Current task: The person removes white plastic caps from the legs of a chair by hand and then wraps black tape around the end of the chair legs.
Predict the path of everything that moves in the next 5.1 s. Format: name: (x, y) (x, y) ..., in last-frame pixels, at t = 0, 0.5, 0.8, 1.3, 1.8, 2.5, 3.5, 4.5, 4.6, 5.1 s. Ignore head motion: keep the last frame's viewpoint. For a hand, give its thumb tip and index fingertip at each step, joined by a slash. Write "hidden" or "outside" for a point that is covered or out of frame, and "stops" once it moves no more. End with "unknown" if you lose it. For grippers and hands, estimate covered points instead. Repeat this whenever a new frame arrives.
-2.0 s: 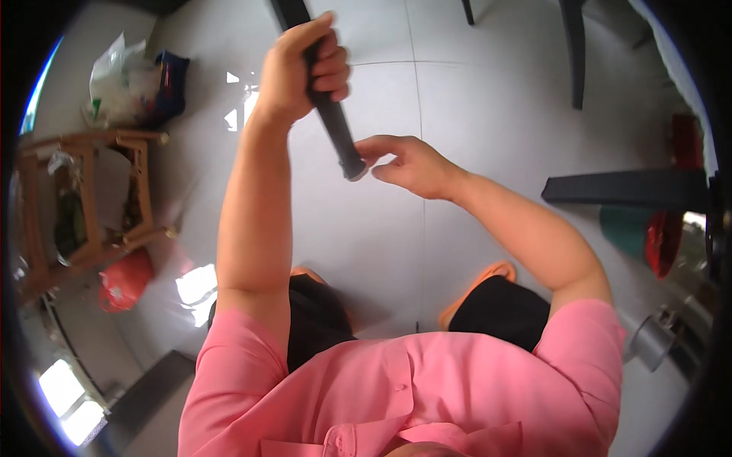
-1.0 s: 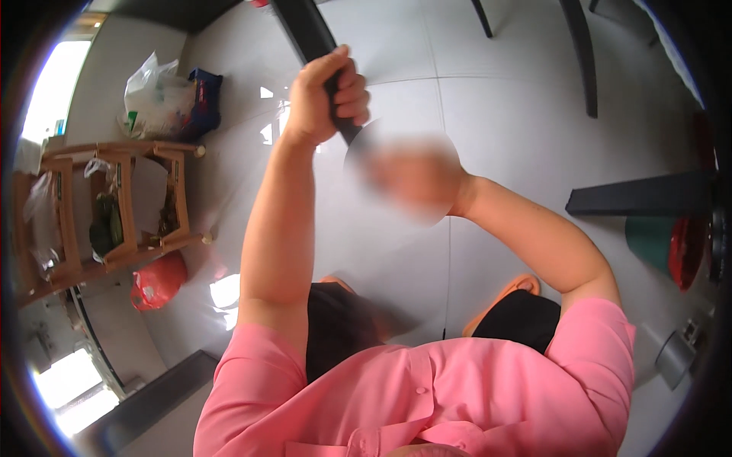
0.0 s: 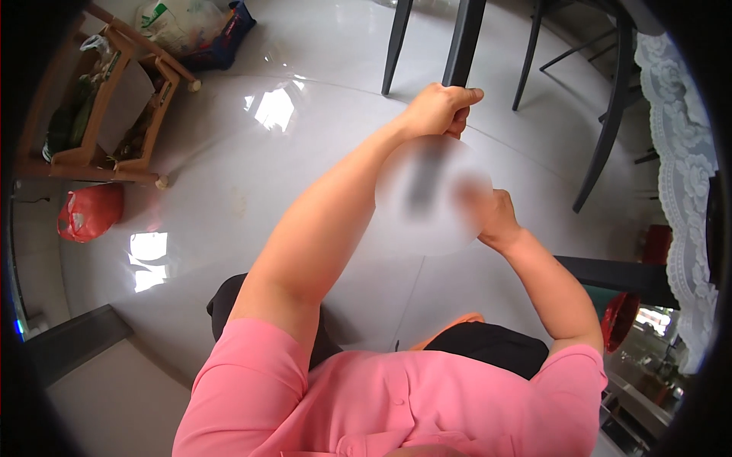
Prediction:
grey chair with black legs: (461, 55) (451, 64) (448, 63) (453, 37) (451, 63) (452, 58) hidden (457, 66) stops
strip of black tape: hidden (414, 199) (411, 198) (410, 200) (415, 203) (418, 204) (432, 210) (435, 204) stops
left hand: (479, 94)/(449, 112) (475, 86)/(446, 105) (473, 84)/(447, 106) (463, 79)/(446, 106) (466, 81)/(446, 106) (471, 84)/(447, 107) unknown
right hand: (459, 199)/(457, 192) (419, 207)/(412, 195) (416, 207)/(410, 196) (396, 169)/(406, 190) (396, 174)/(407, 194) (414, 195)/(412, 203) (449, 209)/(444, 223) (446, 217)/(451, 210) (449, 210)/(451, 200) (444, 213)/(447, 200)

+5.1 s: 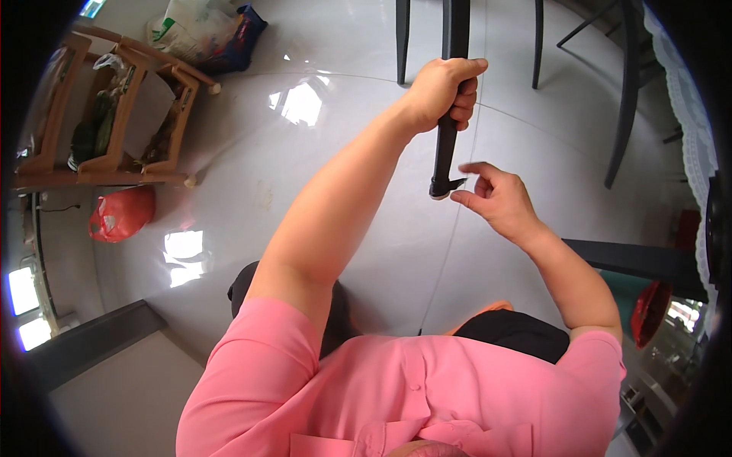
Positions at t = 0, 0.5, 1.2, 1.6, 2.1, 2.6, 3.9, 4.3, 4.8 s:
grey chair with black legs: (456, 39) (454, 35) (455, 42) (452, 39) (452, 39) (474, 47) (470, 55) (475, 60) (479, 60)
strip of black tape: (452, 185) (440, 194) (451, 172) (465, 191) (438, 182) (467, 246) (428, 194) (496, 244) (477, 204)
white plastic leg cap: (438, 197) (436, 196) (436, 197) (439, 192) (440, 188) (459, 204) (458, 212) (462, 214) (469, 212)
left hand: (482, 63)/(458, 87) (482, 63)/(456, 85) (481, 70)/(455, 93) (480, 57)/(455, 81) (484, 56)/(460, 81) (502, 65)/(475, 89) (500, 77)/(474, 102) (503, 79)/(477, 104) (505, 79)/(480, 106)
right hand: (460, 193)/(463, 180) (441, 214)/(441, 214) (461, 157)/(459, 156) (499, 187)/(491, 192) (455, 166)/(445, 148) (460, 246)/(446, 257) (435, 218)/(420, 197) (520, 245)/(477, 229) (487, 218)/(466, 210)

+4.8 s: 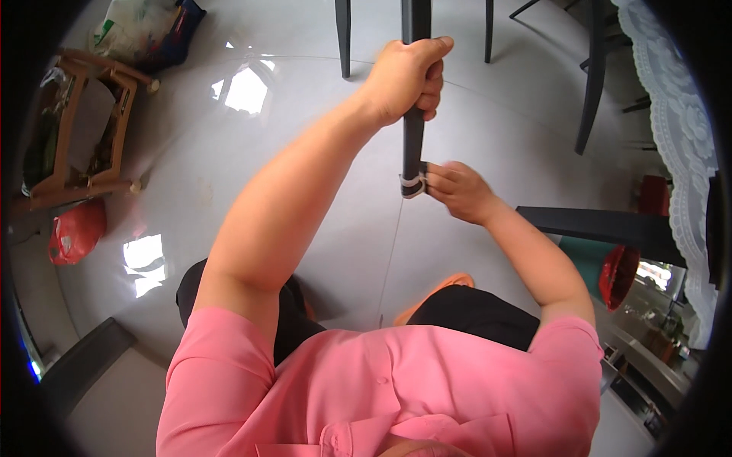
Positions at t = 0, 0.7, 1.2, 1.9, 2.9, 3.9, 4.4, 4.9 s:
grey chair with black legs: (416, 25) (432, 38) (425, 46) (427, 50) (433, 41) outside outside outside
strip of black tape: (423, 178) (467, 175) (424, 211) (415, 224) (437, 272) hidden hidden hidden
white plastic leg cap: (412, 189) (428, 198) (417, 205) (417, 209) (431, 269) hidden hidden hidden
left hand: (447, 44)/(418, 73) (462, 59)/(434, 86) (458, 68)/(435, 96) (459, 72)/(434, 100) (456, 65)/(429, 94) (428, 52)/(413, 86) (430, 62)/(417, 95) (446, 75)/(429, 106)
right hand: (436, 192)/(413, 185) (488, 161)/(485, 164) (426, 203)/(416, 217) (424, 215)/(410, 213) (430, 257)/(430, 267) (620, 282)/(617, 285) (620, 274)/(619, 276) (625, 273)/(628, 267)

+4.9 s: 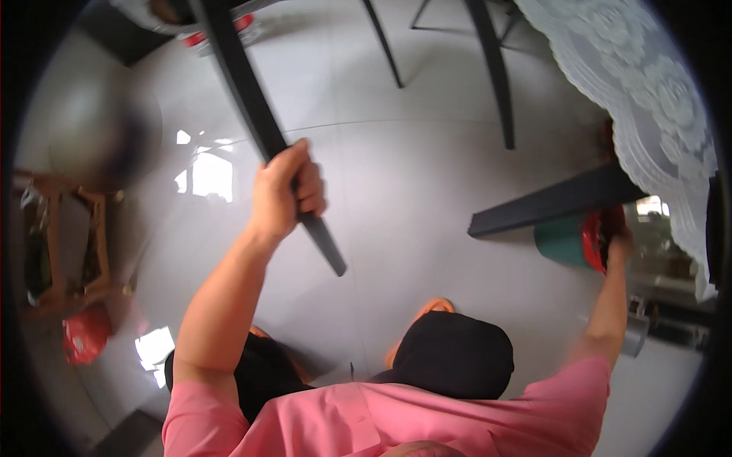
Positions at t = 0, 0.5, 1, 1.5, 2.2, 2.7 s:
grey chair with black legs: (240, 74) (269, 87) (261, 69) outside outside outside
left hand: (301, 142)/(295, 177) (322, 147)/(308, 182) (324, 160)/(313, 198) (360, 193)/(353, 223) (280, 193)/(272, 213) (238, 156)/(231, 157)
right hand: (618, 234)/(620, 225) (630, 230)/(634, 224) (623, 237)/(617, 239) outside unknown

